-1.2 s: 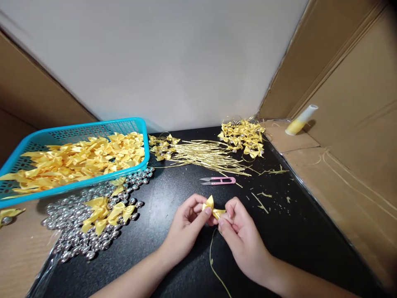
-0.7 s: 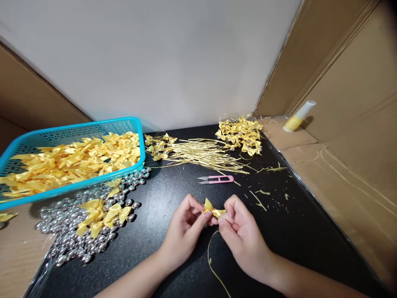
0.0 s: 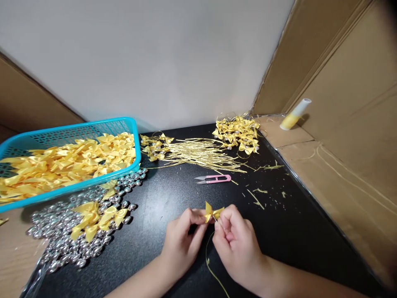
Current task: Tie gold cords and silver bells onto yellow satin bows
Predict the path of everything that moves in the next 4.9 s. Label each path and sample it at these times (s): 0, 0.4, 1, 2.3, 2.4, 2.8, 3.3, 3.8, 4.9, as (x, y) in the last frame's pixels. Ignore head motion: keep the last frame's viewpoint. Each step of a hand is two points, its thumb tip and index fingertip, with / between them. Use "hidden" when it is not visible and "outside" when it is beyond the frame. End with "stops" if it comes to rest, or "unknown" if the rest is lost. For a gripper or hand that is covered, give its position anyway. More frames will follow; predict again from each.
yellow satin bow: (213, 214) (212, 217) (210, 224) (206, 215) (206, 215) (206, 215) (206, 219) (208, 221) (207, 212)
left hand: (207, 223)/(205, 229) (199, 213)/(201, 218) (211, 233)/(206, 218) (204, 219)/(211, 204) (204, 219)/(210, 204) (205, 220)/(210, 206) (207, 222)/(213, 212) (208, 223)/(215, 212) (208, 215)/(209, 211)
right hand: (219, 225)/(225, 236) (218, 230)/(216, 244) (220, 225)/(214, 228) (215, 223)/(209, 230) (215, 223)/(209, 231) (215, 224)/(209, 231) (215, 222)/(212, 233) (215, 222)/(213, 232) (218, 216)/(211, 215)

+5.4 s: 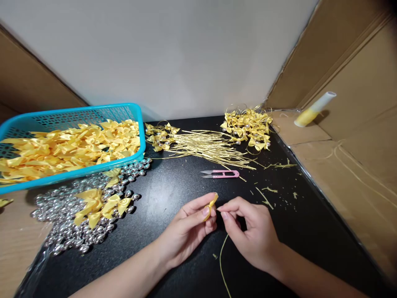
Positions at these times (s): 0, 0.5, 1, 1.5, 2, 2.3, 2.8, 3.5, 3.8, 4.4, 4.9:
thin gold cord: (220, 261) (220, 260) (220, 259) (219, 261) (222, 261) (223, 262) (234, 264) (235, 275) (331, 182) (298, 209) (254, 251)
left hand: (211, 211)/(215, 199) (212, 213)/(215, 200) (216, 217)/(219, 205) (217, 218)/(222, 205) (213, 209)/(223, 196) (214, 211)/(225, 197) (220, 207)/(223, 195) (214, 203)/(218, 194) (215, 205)/(220, 196) (209, 204)/(217, 196) (127, 214)/(133, 209)
right hand: (226, 213)/(220, 218) (225, 212)/(220, 218) (223, 213)/(218, 219) (222, 208)/(220, 218) (217, 208)/(215, 208) (215, 207)/(212, 211) (242, 202)/(239, 204) (250, 180)/(243, 173) unknown

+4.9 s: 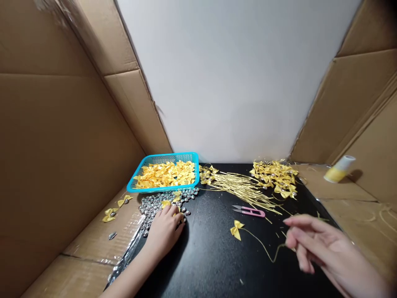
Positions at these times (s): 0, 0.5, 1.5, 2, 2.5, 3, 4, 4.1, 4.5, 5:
yellow satin bow: (237, 229) (237, 229) (237, 229) (237, 229) (237, 229) (237, 229) (238, 225) (233, 229) (238, 239) (242, 231)
thin gold cord: (268, 254) (260, 252) (245, 249) (240, 201) (256, 208) (265, 222) (264, 245) (265, 249) (247, 231) (248, 228)
small silver bell: hidden (219, 213) (236, 222) (244, 226) (246, 232) (246, 232) (245, 229) (245, 228) (243, 229) hidden
left hand: (184, 222)/(186, 220) (218, 214)/(220, 212) (242, 211)/(244, 216) (238, 176)/(238, 181) (259, 166)/(261, 172) (239, 212)/(235, 213) (234, 225)/(235, 229) (232, 222)/(234, 228) (241, 234)/(241, 238) (244, 233)/(242, 228)
right hand: (290, 229)/(283, 229) (241, 231)/(244, 230) (239, 218)/(239, 216) (244, 228)/(241, 226) (252, 213)/(246, 196) (265, 185)/(260, 186) (262, 220)/(259, 222) (269, 217)/(265, 220) (250, 231)/(248, 237) (251, 228)/(251, 234)

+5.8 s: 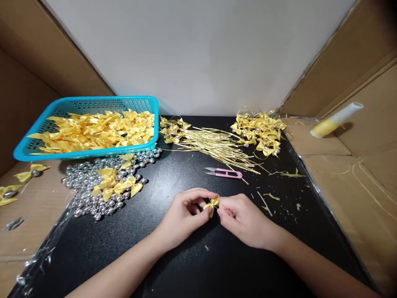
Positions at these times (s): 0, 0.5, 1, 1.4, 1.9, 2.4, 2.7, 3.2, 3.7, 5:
left hand: (215, 210)/(218, 201) (215, 209)/(220, 201) (214, 209)/(221, 200) (213, 209)/(221, 200) (213, 208)/(221, 201) (212, 207)/(220, 199) (213, 208)/(221, 199) (213, 207)/(219, 194) (214, 207)/(218, 193) (212, 206)/(213, 189)
right hand: (220, 212)/(235, 220) (221, 213)/(235, 219) (222, 213)/(235, 219) (219, 212)/(233, 218) (217, 209)/(224, 220) (216, 208)/(217, 219) (216, 207)/(216, 218) (215, 204)/(220, 216) (218, 204)/(210, 208) (221, 202)/(213, 203)

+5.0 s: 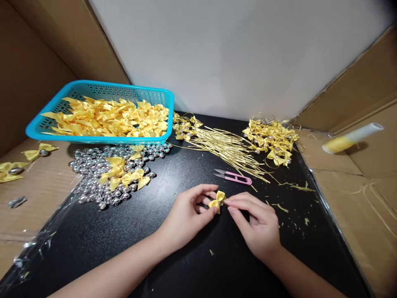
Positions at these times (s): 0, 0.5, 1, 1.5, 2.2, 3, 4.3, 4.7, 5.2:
yellow satin bow: (218, 201) (223, 210) (222, 205) stops
left hand: (221, 209)/(222, 192) (227, 209)/(225, 211) (225, 210)/(228, 203) (223, 209)/(222, 197) (224, 211)/(226, 208) (224, 212)/(227, 209) (225, 210)/(227, 207) (224, 211)/(229, 206) (223, 208)/(227, 202)

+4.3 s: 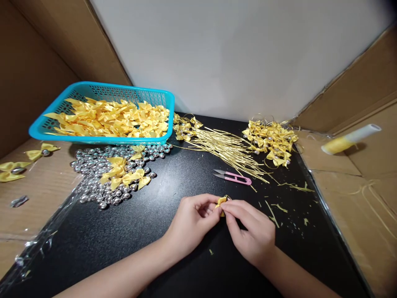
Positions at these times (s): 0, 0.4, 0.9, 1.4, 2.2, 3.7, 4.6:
thin gold cord: (229, 197) (229, 198) (227, 197) (231, 200) (230, 198) (232, 149) (230, 150)
left hand: (225, 210)/(227, 207) (224, 210)/(229, 206) (222, 208)/(226, 202) (222, 207)/(227, 198) (223, 209)/(224, 204) (233, 132)/(234, 139) (228, 137)/(232, 140)
right hand: (232, 211)/(219, 212) (230, 210)/(218, 210) (231, 210)/(221, 209) (231, 208)/(229, 217) (226, 212)/(222, 215) (233, 120)/(233, 127) (230, 121)/(230, 124)

